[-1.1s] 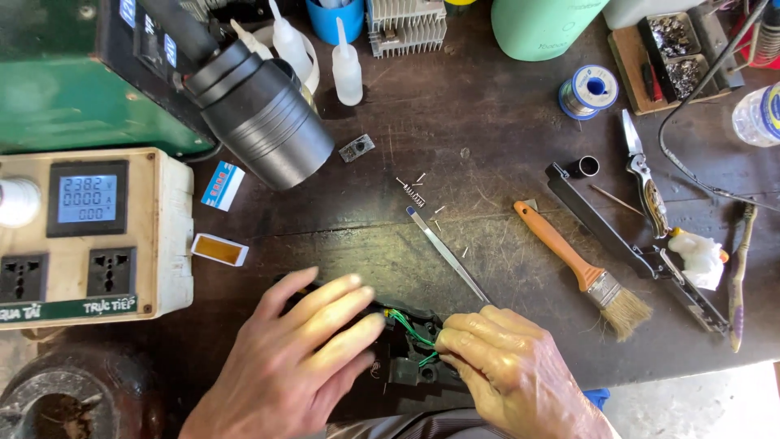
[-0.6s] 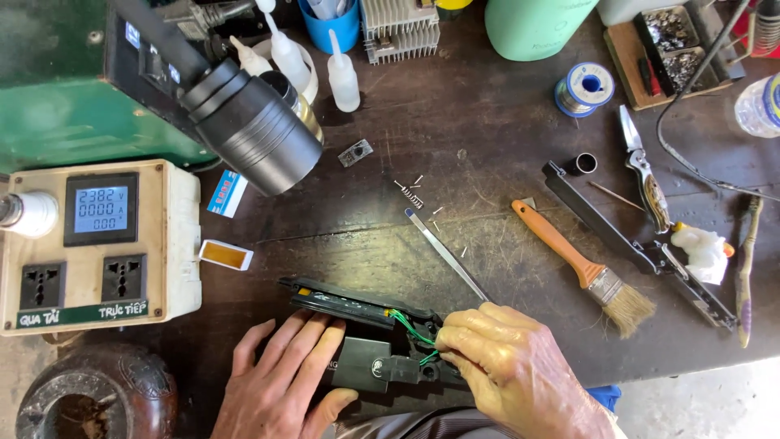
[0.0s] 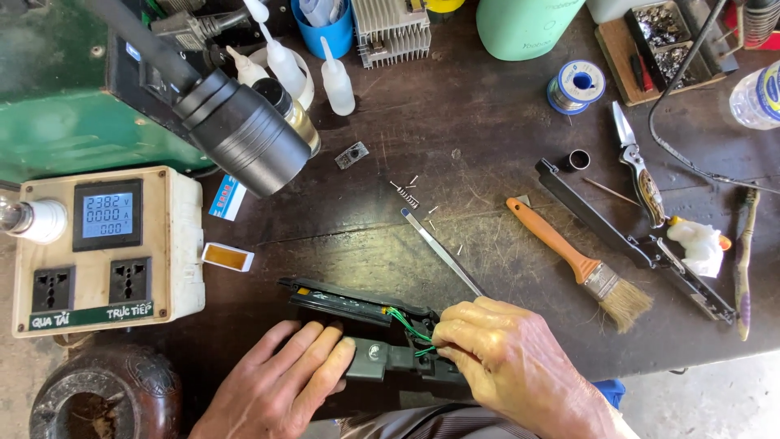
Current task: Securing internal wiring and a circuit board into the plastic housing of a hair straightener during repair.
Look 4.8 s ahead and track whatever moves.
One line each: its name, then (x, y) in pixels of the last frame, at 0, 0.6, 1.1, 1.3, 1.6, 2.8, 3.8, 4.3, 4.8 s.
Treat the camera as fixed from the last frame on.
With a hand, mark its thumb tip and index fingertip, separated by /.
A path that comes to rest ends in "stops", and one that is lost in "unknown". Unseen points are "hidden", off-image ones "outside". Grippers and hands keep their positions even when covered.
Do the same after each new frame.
black hair straightener arm with white logo: (366, 359) (359, 358) (377, 349) (390, 343) (393, 324) (407, 273) stops
left hand: (344, 377)/(349, 345) (319, 351)/(335, 338) (327, 341)/(353, 331) (337, 325)/(365, 326) (347, 295)/(377, 305) (345, 291)/(366, 266) (367, 295)/(369, 301) (369, 291)/(374, 294) (380, 295)/(375, 290)
right hand: (443, 342)/(445, 351) (442, 344)/(446, 352) (440, 345)/(443, 350) (439, 344)/(442, 349) (439, 345)/(440, 349) (443, 338)/(442, 341) (439, 340)/(444, 332) stops

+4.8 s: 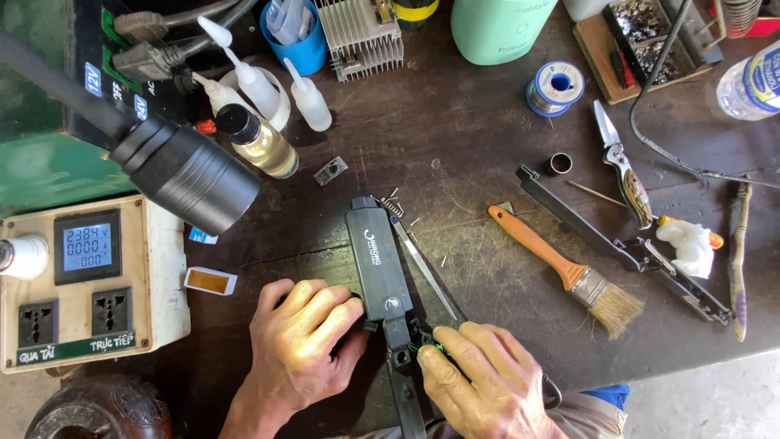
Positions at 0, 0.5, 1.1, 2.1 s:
black hair straightener arm with white logo: (388, 290) (388, 290) (389, 294) (404, 283)
left hand: (362, 316)/(356, 312) (309, 252)/(372, 233) (340, 256)/(359, 263) (351, 252)/(379, 244)
right hand: (428, 350)/(428, 351) (443, 354)/(431, 348) stops

